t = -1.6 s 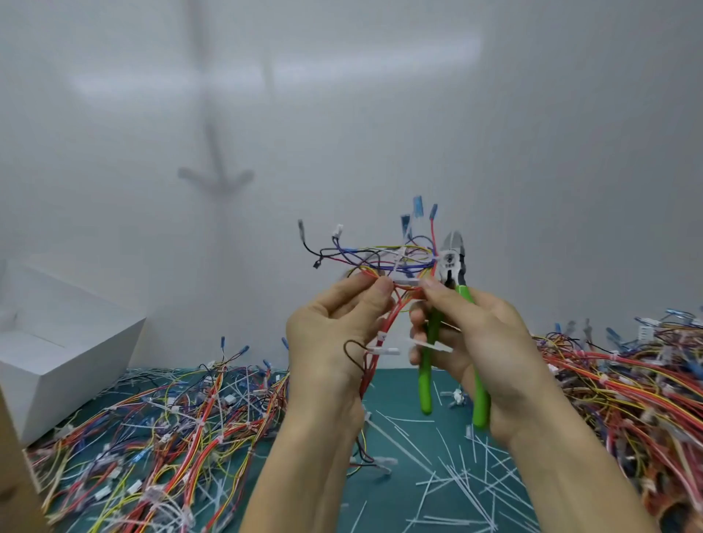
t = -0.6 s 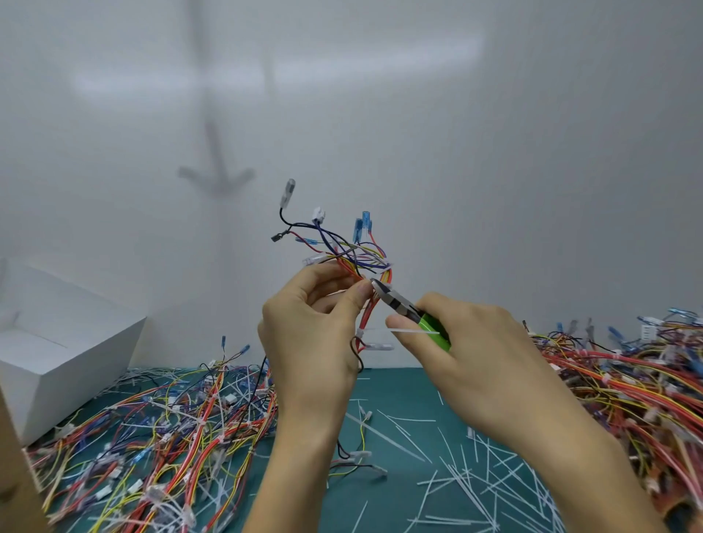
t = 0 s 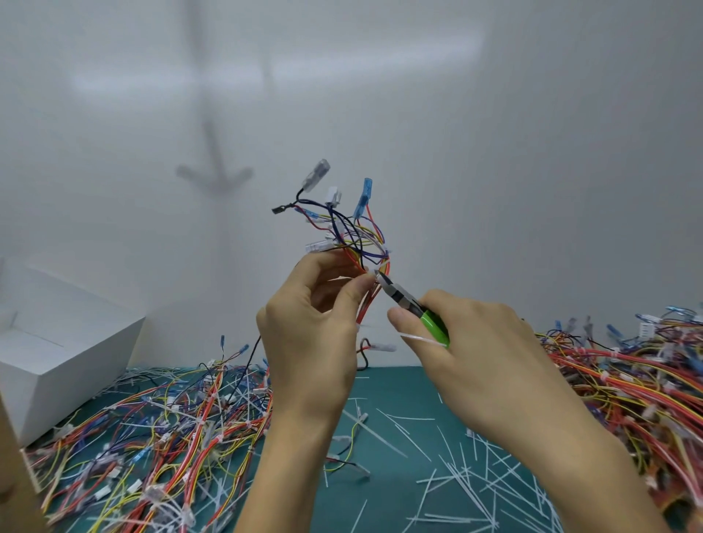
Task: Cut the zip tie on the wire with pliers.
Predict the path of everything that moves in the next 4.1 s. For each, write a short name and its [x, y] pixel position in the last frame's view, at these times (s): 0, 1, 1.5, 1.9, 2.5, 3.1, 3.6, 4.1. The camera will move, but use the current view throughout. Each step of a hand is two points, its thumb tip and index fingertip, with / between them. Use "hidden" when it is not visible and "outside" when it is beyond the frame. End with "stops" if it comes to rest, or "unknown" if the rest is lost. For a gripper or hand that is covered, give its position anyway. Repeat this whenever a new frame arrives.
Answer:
green-handled cutting pliers: [428, 320] [429, 324] [423, 324] [425, 327] [425, 321] [425, 323] [435, 348] [433, 337]
left hand: [369, 274]/[366, 261] [375, 277]/[368, 262] [373, 280]/[367, 267] [377, 286]/[373, 273] [377, 280]/[375, 266] stops
right hand: [392, 305]/[436, 338] [394, 306]/[438, 350] [384, 305]/[430, 348] [390, 308]/[430, 343] [390, 305]/[420, 347] [388, 305]/[423, 349] [388, 304]/[393, 359] [387, 303]/[404, 348]

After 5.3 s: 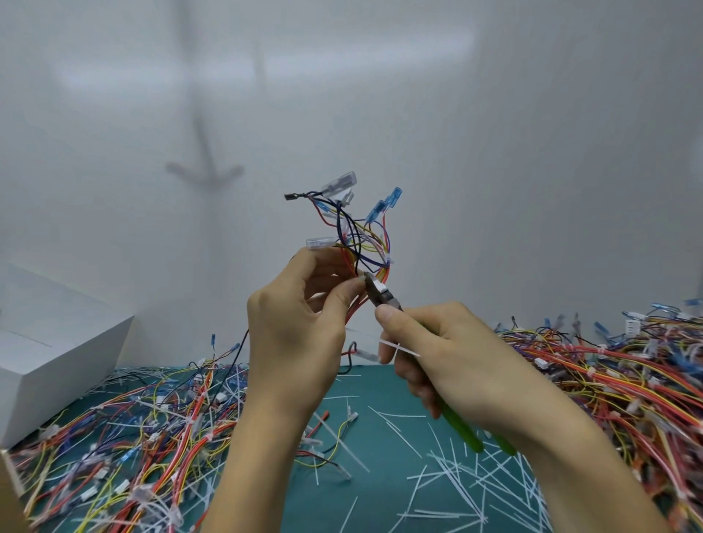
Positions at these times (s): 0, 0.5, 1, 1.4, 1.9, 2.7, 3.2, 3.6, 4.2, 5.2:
green-handled cutting pliers: [423, 346] [425, 302] [437, 288] [428, 301] [408, 318] [412, 321] [408, 340] [412, 335] [411, 330] [403, 326]
multicolored wire harness with zip ties: [362, 280] [325, 286] [380, 286] [373, 288] [346, 291] [358, 291] [356, 289] [358, 290] [359, 293] [351, 285]
left hand: [362, 280]/[362, 265] [310, 255]/[299, 249] [376, 278]/[362, 240] [370, 284]/[345, 245] [347, 279]/[315, 242] [362, 278]/[329, 241] [362, 280]/[331, 236] [362, 279]/[331, 239] [363, 282]/[333, 242] [353, 268]/[314, 233]
right hand: [374, 300]/[384, 362] [372, 311]/[381, 317] [375, 294]/[394, 288] [387, 279]/[394, 304] [372, 304]/[409, 341] [377, 295]/[396, 346] [373, 293]/[372, 359] [369, 291]/[382, 350] [371, 289]/[390, 345] [362, 289]/[380, 346]

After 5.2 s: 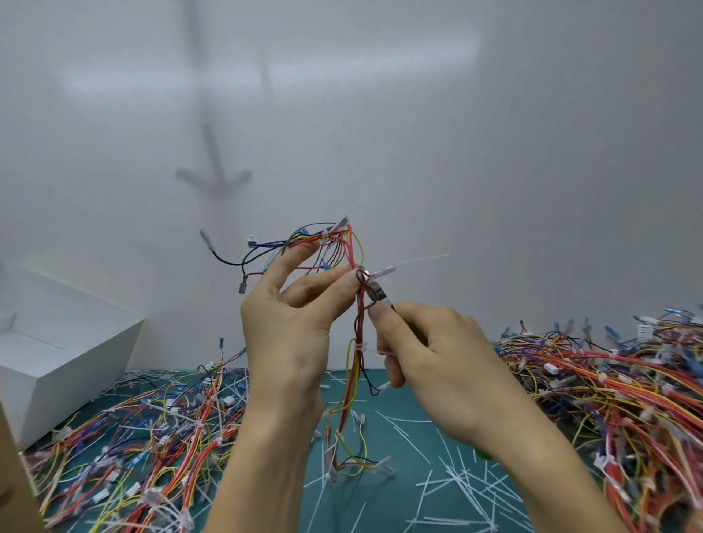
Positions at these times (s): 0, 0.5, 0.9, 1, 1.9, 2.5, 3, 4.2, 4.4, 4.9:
green-handled cutting pliers: [412, 332] [411, 335] [421, 357] [420, 357] [423, 342] [445, 306] [455, 305] [415, 337] [406, 336] [407, 336]
multicolored wire harness with zip ties: [359, 291] [355, 292] [357, 288] [358, 288] [340, 297] [374, 317] [374, 319] [368, 310] [364, 309] [362, 310]
left hand: [361, 275]/[323, 239] [361, 278]/[323, 233] [364, 279]/[329, 228] [366, 281]/[329, 225] [338, 274]/[307, 243] [366, 323]/[351, 265] [364, 306]/[356, 282] [353, 287]/[337, 283] [354, 287]/[373, 305] [356, 289]/[368, 301]
right hand: [370, 296]/[388, 351] [374, 302]/[402, 356] [376, 304]/[392, 370] [376, 303]/[392, 374] [378, 300]/[383, 344] [396, 300]/[405, 306] [411, 293]/[412, 298] [378, 309]/[411, 361] [370, 307]/[402, 361] [374, 307]/[398, 359]

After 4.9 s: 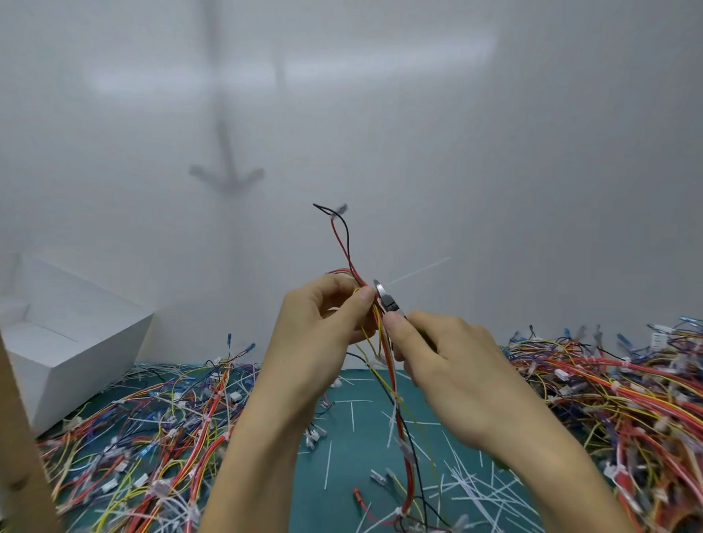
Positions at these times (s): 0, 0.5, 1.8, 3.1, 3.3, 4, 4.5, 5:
green-handled cutting pliers: [420, 337] [421, 343] [423, 352] [427, 342] [427, 345] [430, 352] [425, 341] [454, 313]
multicolored wire harness with zip ties: [375, 310] [372, 310] [365, 310] [374, 308] [372, 308] [370, 307] [369, 308] [416, 303]
left hand: [369, 289]/[380, 301] [371, 285]/[376, 297] [365, 287]/[371, 296] [371, 280]/[375, 289] [371, 280]/[373, 288] [363, 280]/[369, 287] [358, 271]/[363, 273] [364, 275]/[371, 316]
right hand: [387, 307]/[409, 360] [388, 306]/[411, 363] [383, 306]/[397, 364] [390, 302]/[410, 363] [391, 301]/[412, 367] [400, 294]/[395, 359] [369, 351]/[384, 356] [409, 301]/[416, 304]

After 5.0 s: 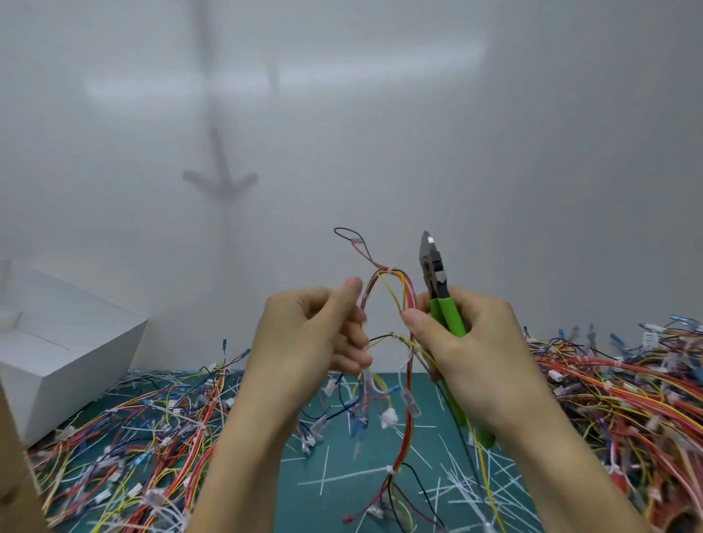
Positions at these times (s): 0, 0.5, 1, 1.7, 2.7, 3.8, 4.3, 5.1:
green-handled cutting pliers: [446, 316] [453, 311] [438, 325] [421, 339] [418, 358] [422, 345] stops
multicolored wire harness with zip ties: [409, 308] [416, 309] [402, 310] [381, 318] [364, 318] [368, 326] stops
left hand: [357, 280]/[364, 321] [358, 285]/[378, 309] [357, 291]/[367, 296] [384, 307]/[392, 312] [354, 293]/[366, 296] [363, 301]/[373, 312] [366, 294]/[380, 303] [367, 303]/[374, 314]
right hand: [402, 305]/[409, 309] [415, 300]/[419, 318] [398, 315]/[406, 336] [381, 324]/[390, 356] [391, 309]/[390, 372] [386, 317]/[416, 364] [386, 313]/[418, 352] [387, 313]/[411, 364]

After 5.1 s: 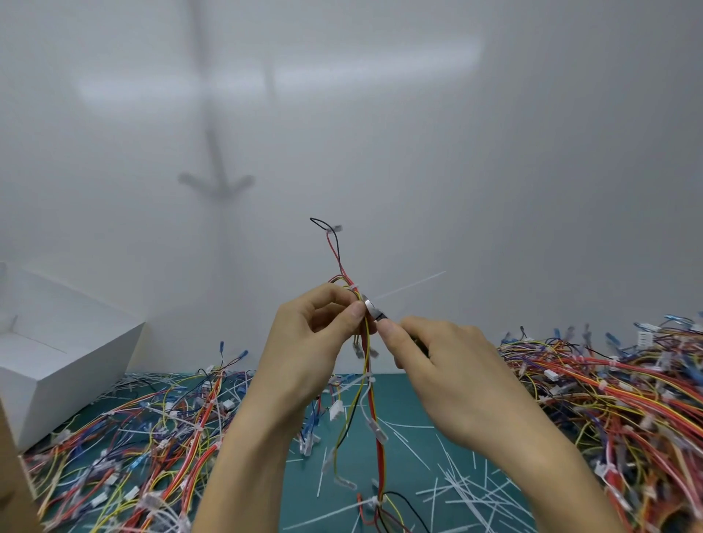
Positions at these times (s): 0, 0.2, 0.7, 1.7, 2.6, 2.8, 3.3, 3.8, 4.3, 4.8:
green-handled cutting pliers: [415, 344] [413, 348] [416, 360] [415, 354] [422, 349] [417, 348] [413, 367] [431, 331] [453, 320] [453, 316]
multicolored wire harness with zip ties: [365, 327] [364, 328] [364, 324] [365, 327] [367, 328] [365, 327] [363, 327] [373, 325] [411, 322] [412, 341]
left hand: [362, 305]/[369, 315] [364, 304]/[367, 316] [366, 299]/[366, 309] [368, 303]/[370, 310] [370, 303]/[369, 317] [366, 304]/[367, 317] [364, 306]/[363, 316] [359, 295]/[372, 304] [336, 303]/[345, 322] [403, 334]/[412, 343]
right hand: [382, 314]/[406, 365] [382, 315]/[404, 370] [384, 310]/[392, 374] [385, 313]/[408, 370] [391, 314]/[415, 363] [387, 312]/[410, 364] [382, 310]/[387, 380] [382, 325]/[386, 335] [406, 318]/[410, 319] [403, 314]/[412, 315]

